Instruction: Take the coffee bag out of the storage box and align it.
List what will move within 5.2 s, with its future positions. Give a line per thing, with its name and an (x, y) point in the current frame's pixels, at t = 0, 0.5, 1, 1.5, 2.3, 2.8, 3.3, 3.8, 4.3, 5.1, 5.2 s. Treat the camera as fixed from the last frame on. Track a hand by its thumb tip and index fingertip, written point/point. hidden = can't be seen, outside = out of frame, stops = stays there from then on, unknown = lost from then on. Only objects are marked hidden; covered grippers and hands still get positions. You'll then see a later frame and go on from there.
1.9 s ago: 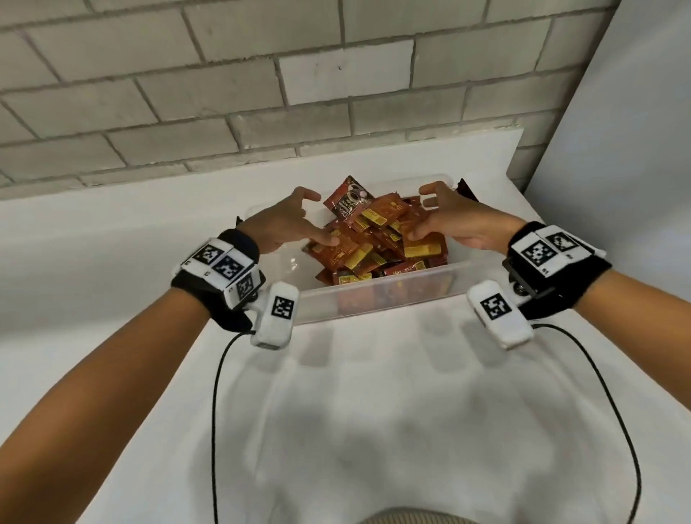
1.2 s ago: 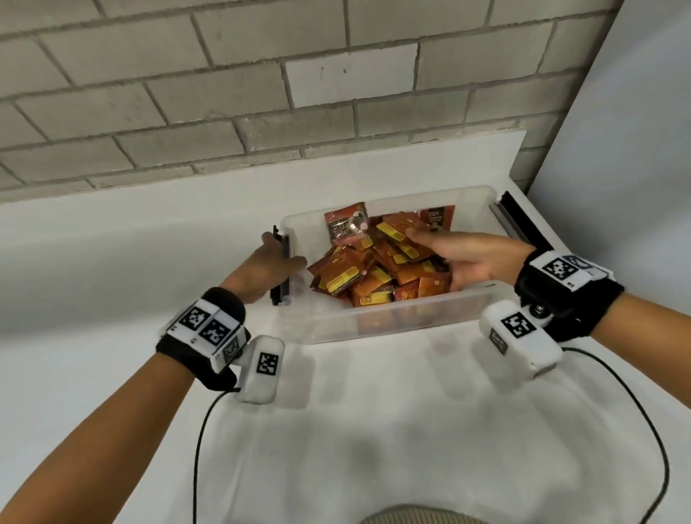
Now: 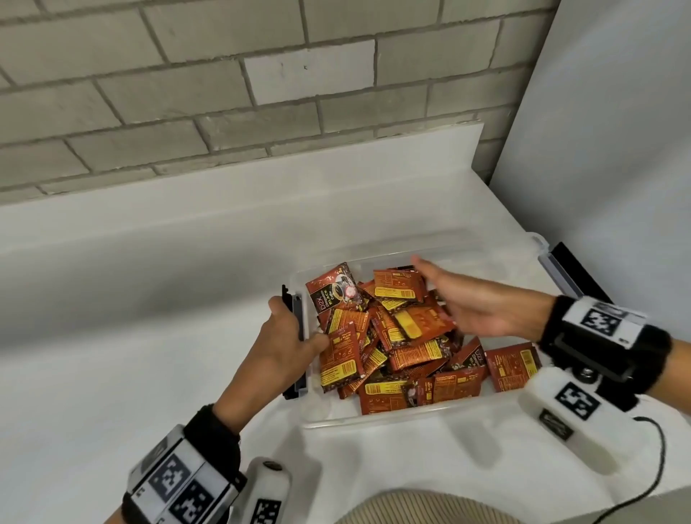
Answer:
transparent storage box: (430, 332) (437, 330) (436, 330) (437, 331) (436, 329) (426, 339) (411, 351) stops
pile of red coffee sachets: (394, 344) (387, 351) (379, 348) (375, 350) (345, 377) stops
stack of red coffee sachets: hidden hidden hidden hidden hidden hidden hidden (345, 392) (367, 349) (441, 280) (443, 282)
left hand: (329, 327)/(299, 309) (326, 325)/(284, 269) (325, 323)/(290, 269) (323, 324)/(290, 271) (324, 324)/(292, 269) (310, 341)/(276, 281) (297, 354)/(279, 266) (306, 350)/(339, 316) (312, 312)/(323, 299) (435, 260)/(450, 259) (434, 252)/(449, 264)
right hand: (402, 258)/(400, 274) (464, 287)/(469, 295) (434, 291)/(441, 297) (390, 316)/(384, 341) (408, 265)/(425, 282) (411, 309)/(419, 322) (392, 351)/(392, 339) (349, 403)/(362, 363) (391, 347)/(373, 340) (461, 271)/(462, 254) (460, 273)/(473, 242)

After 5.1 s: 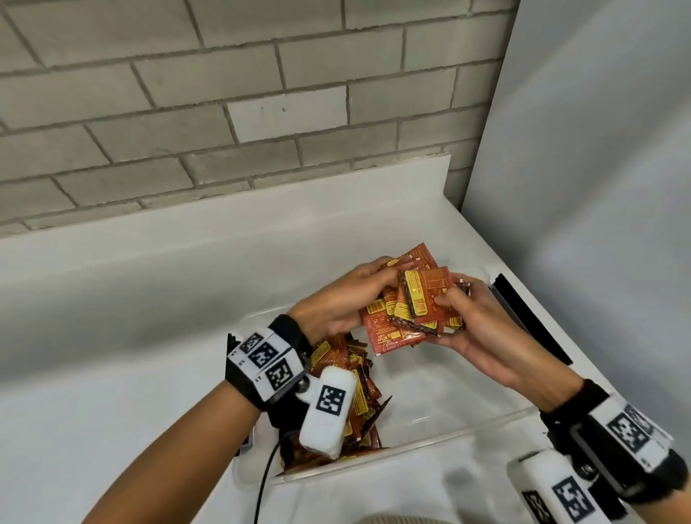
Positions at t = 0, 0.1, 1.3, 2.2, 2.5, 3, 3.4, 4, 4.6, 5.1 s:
stack of red coffee sachets: (411, 300) (413, 302) (416, 280) (415, 285) (416, 285) (408, 275) (409, 277) (406, 274) (420, 274) (414, 273)
left hand: (404, 282)/(418, 280) (403, 274)/(417, 284) (422, 277)/(432, 266) (419, 290)/(422, 270) (412, 287)/(418, 272) (409, 281)/(412, 264) (406, 259)/(413, 257) (395, 260)/(394, 251) (400, 274)/(407, 267) (410, 271)/(409, 261)
right hand: (428, 291)/(430, 276) (427, 293)/(439, 264) (449, 274)/(458, 248) (445, 290)/(454, 261) (439, 291)/(443, 275) (427, 297)/(430, 279) (426, 296)/(432, 279) (438, 288)/(435, 271) (451, 279)/(446, 263) (444, 282)/(440, 265)

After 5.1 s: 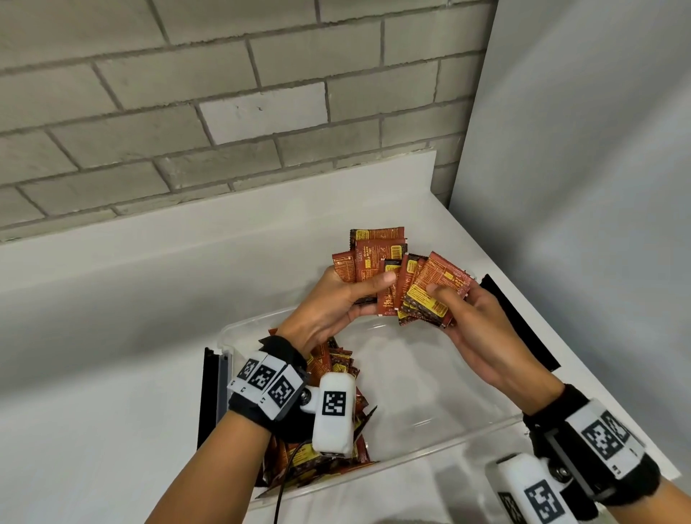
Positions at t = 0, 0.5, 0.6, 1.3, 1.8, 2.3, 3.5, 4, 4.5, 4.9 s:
stack of red coffee sachets: (397, 278) (406, 289) (405, 292) (412, 284) (407, 289) (402, 290) (423, 325) (428, 335) stops
left hand: (393, 277)/(392, 265) (399, 295)/(399, 284) (400, 292)/(400, 287) (389, 292)/(405, 285) (405, 289)/(401, 281) (407, 275)/(425, 274) (464, 342)/(464, 335) (461, 331)/(467, 324) (424, 272)/(453, 326) (454, 319)/(456, 325)
right hand: (429, 286)/(424, 268) (435, 287)/(428, 270) (430, 291)/(423, 270) (439, 279)/(439, 261) (425, 283)/(420, 269) (417, 288)/(409, 270) (409, 378)/(427, 265) (401, 374)/(392, 309) (398, 376)/(417, 279) (401, 374)/(416, 278)

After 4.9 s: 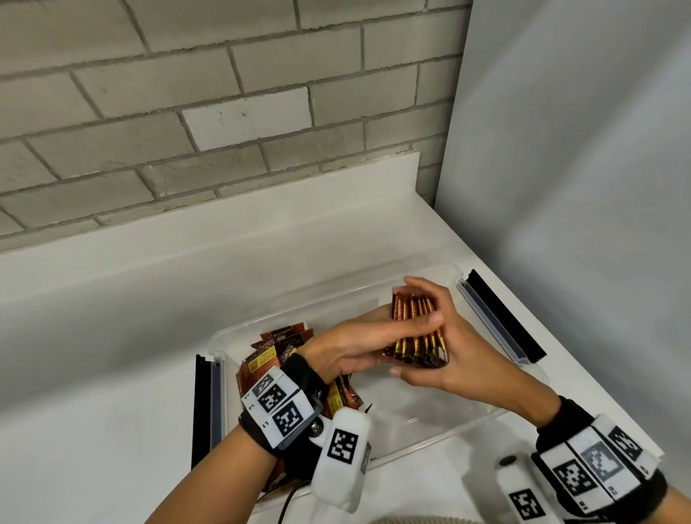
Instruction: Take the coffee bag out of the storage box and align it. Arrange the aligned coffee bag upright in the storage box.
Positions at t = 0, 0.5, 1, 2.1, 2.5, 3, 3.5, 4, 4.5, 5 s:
stack of red coffee sachets: (417, 328) (416, 327) (419, 327) (397, 313) (380, 299) (388, 301) (378, 291) (370, 275) (379, 283) (385, 290)
red coffee sachet: hidden hidden hidden (461, 288) (428, 305) (435, 314) (388, 304) (417, 333) (425, 331) (426, 330)
left hand: (442, 313)/(445, 319) (399, 257)/(440, 316) (422, 275)/(439, 302) (414, 278)/(428, 283) (403, 294)/(410, 267) (414, 297)/(416, 263) (406, 284)/(403, 249) (370, 249)/(382, 246) (388, 269)/(395, 267) (399, 278)/(401, 274)
right hand: (393, 370)/(404, 275) (396, 366)/(399, 285) (395, 362)/(404, 281) (448, 296)/(451, 286) (444, 313)/(433, 291) (460, 331)/(450, 319) (442, 312)/(443, 308) (443, 302)/(435, 305) (442, 304)/(436, 308) (444, 308)/(441, 310)

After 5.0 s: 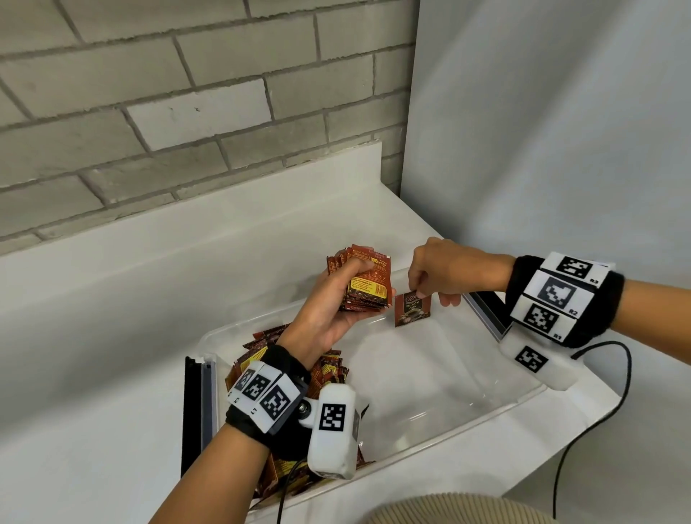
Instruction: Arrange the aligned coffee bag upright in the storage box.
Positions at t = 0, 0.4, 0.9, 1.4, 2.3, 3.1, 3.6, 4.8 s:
stack of red coffee sachets: (362, 279) (366, 284) (375, 289) (367, 287) (343, 272) (345, 268) (352, 270) (364, 278)
red coffee sachet: (411, 308) (429, 309) (429, 309) (429, 309) (429, 309) (429, 309) hidden hidden
red coffee sachet: hidden hidden (384, 287) (398, 267) (388, 258) (424, 274) (434, 316) (431, 317)
left hand: (375, 265)/(376, 262) (381, 272)/(382, 272) (393, 275)/(398, 274) (376, 255)/(389, 259) (375, 262)/(367, 228) (357, 262)/(362, 243) (367, 267)/(363, 234) (382, 274)/(378, 242)
right hand: (420, 291)/(417, 293) (424, 285)/(417, 282) (397, 288)/(397, 273) (431, 275)/(429, 262) (406, 283)/(412, 278) (448, 265)/(442, 266) (442, 297)/(435, 305) (415, 293)/(408, 279)

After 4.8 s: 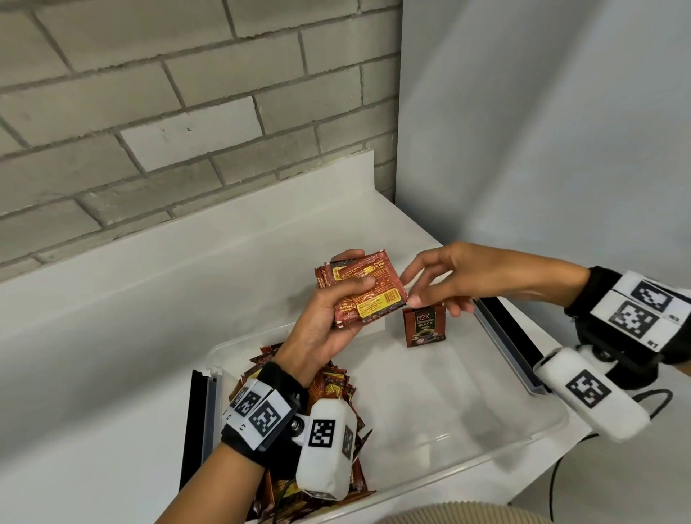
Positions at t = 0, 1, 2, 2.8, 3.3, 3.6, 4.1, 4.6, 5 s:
stack of red coffee sachets: (356, 288) (355, 295) (355, 285) (359, 288) (366, 292) (367, 296) (370, 292) (354, 293) (361, 293)
red coffee sachet: (374, 286) (401, 292) (432, 326) (425, 327) stops
red coffee sachet: hidden hidden hidden hidden (378, 293) (386, 294) (402, 247) (386, 278) (420, 289)
left hand: (374, 284)/(369, 252) (380, 285)/(380, 256) (367, 265)/(365, 248) (368, 270)/(373, 257) (380, 281)/(379, 255) (391, 285)/(383, 254) (362, 252)/(389, 254) (392, 292)/(379, 251) (386, 280)/(378, 251)
right hand: (408, 301)/(401, 287) (433, 272)/(417, 269) (437, 312)/(428, 313) (432, 313)/(424, 317) (426, 312)/(420, 302) (409, 307)/(405, 289) (425, 253)/(425, 242) (410, 278)/(410, 261) (435, 280)/(431, 276)

